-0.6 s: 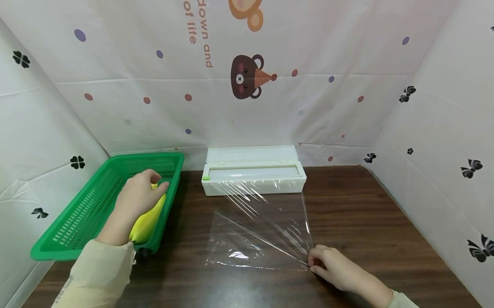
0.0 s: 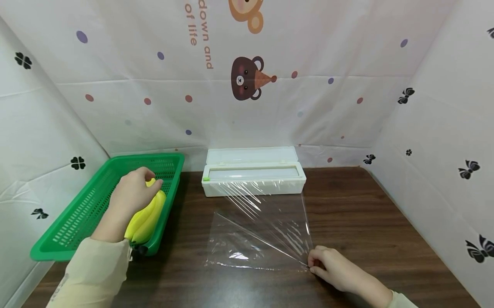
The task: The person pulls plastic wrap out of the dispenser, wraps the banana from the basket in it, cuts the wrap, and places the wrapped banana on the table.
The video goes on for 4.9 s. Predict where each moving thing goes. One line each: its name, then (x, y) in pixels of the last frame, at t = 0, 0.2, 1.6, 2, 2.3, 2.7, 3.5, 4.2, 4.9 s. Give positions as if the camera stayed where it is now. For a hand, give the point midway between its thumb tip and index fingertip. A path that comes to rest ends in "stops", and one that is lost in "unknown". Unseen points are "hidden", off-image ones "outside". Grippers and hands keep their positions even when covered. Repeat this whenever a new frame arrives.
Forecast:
left hand: (156, 181) (155, 180) (148, 176) (146, 176) (145, 177) (145, 175) (148, 175) (153, 183) (148, 185)

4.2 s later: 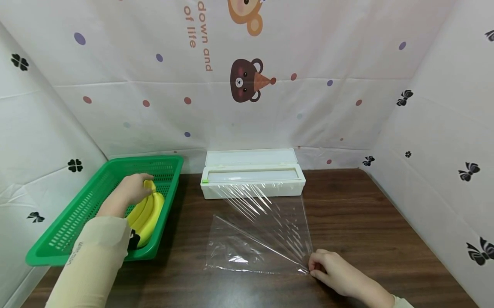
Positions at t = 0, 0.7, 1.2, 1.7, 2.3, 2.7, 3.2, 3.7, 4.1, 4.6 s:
bunch of yellow bananas: (144, 216) (143, 216) (142, 217) (143, 215) (144, 212) (145, 209) (143, 205) (142, 200) (142, 197) (139, 194)
left hand: (151, 185) (146, 188) (144, 188) (142, 187) (139, 185) (137, 182) (135, 179) (132, 172) (131, 171) (129, 166)

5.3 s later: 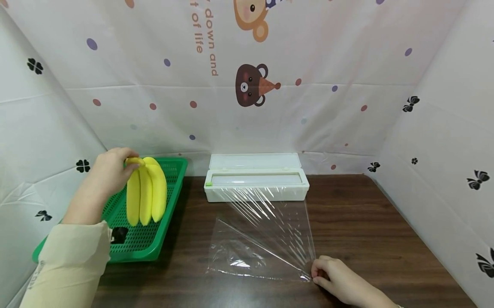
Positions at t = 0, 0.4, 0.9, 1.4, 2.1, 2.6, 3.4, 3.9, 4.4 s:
bunch of yellow bananas: (146, 190) (148, 187) (153, 186) (163, 187) (176, 193) (182, 198) (188, 204) (191, 208) (195, 210)
left hand: (138, 161) (140, 157) (145, 157) (154, 157) (166, 165) (171, 169) (177, 177) (179, 181) (183, 183)

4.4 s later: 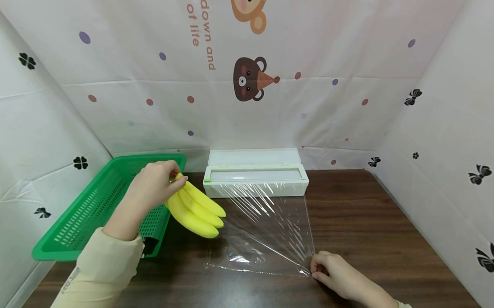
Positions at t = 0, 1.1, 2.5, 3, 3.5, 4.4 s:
bunch of yellow bananas: (193, 207) (210, 207) (235, 207) (243, 205) (252, 207) (259, 216)
left hand: (181, 181) (195, 179) (214, 184) (220, 182) (229, 183) (236, 195)

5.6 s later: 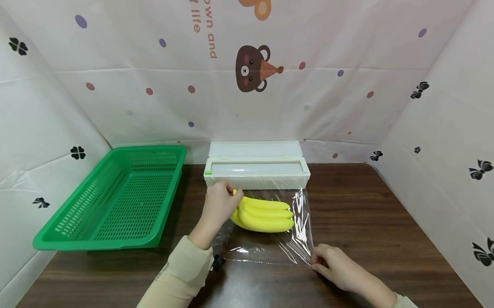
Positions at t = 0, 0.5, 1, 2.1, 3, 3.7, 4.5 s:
left hand: (237, 195) (234, 197) (232, 199) (227, 201) (219, 214) (217, 230) (216, 253)

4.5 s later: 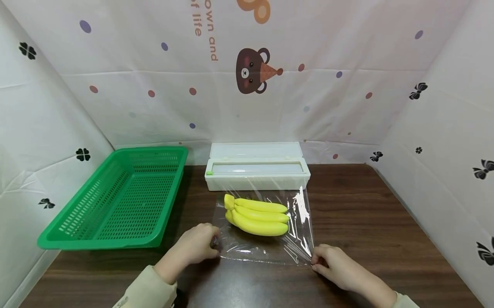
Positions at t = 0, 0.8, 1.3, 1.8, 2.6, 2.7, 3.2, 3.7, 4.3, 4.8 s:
clear plastic wrap sheet: (262, 225) (262, 225) (263, 224) (262, 223) (262, 217) (262, 216) (262, 211) (262, 209) stops
left hand: (217, 252) (212, 260) (212, 260) (213, 256) (215, 247) (214, 245) (216, 229) (220, 223) (220, 219) (223, 212)
right hand: (315, 271) (316, 272) (316, 268) (317, 266) (321, 253) (321, 250) (322, 236) (319, 228) (313, 219) (304, 212)

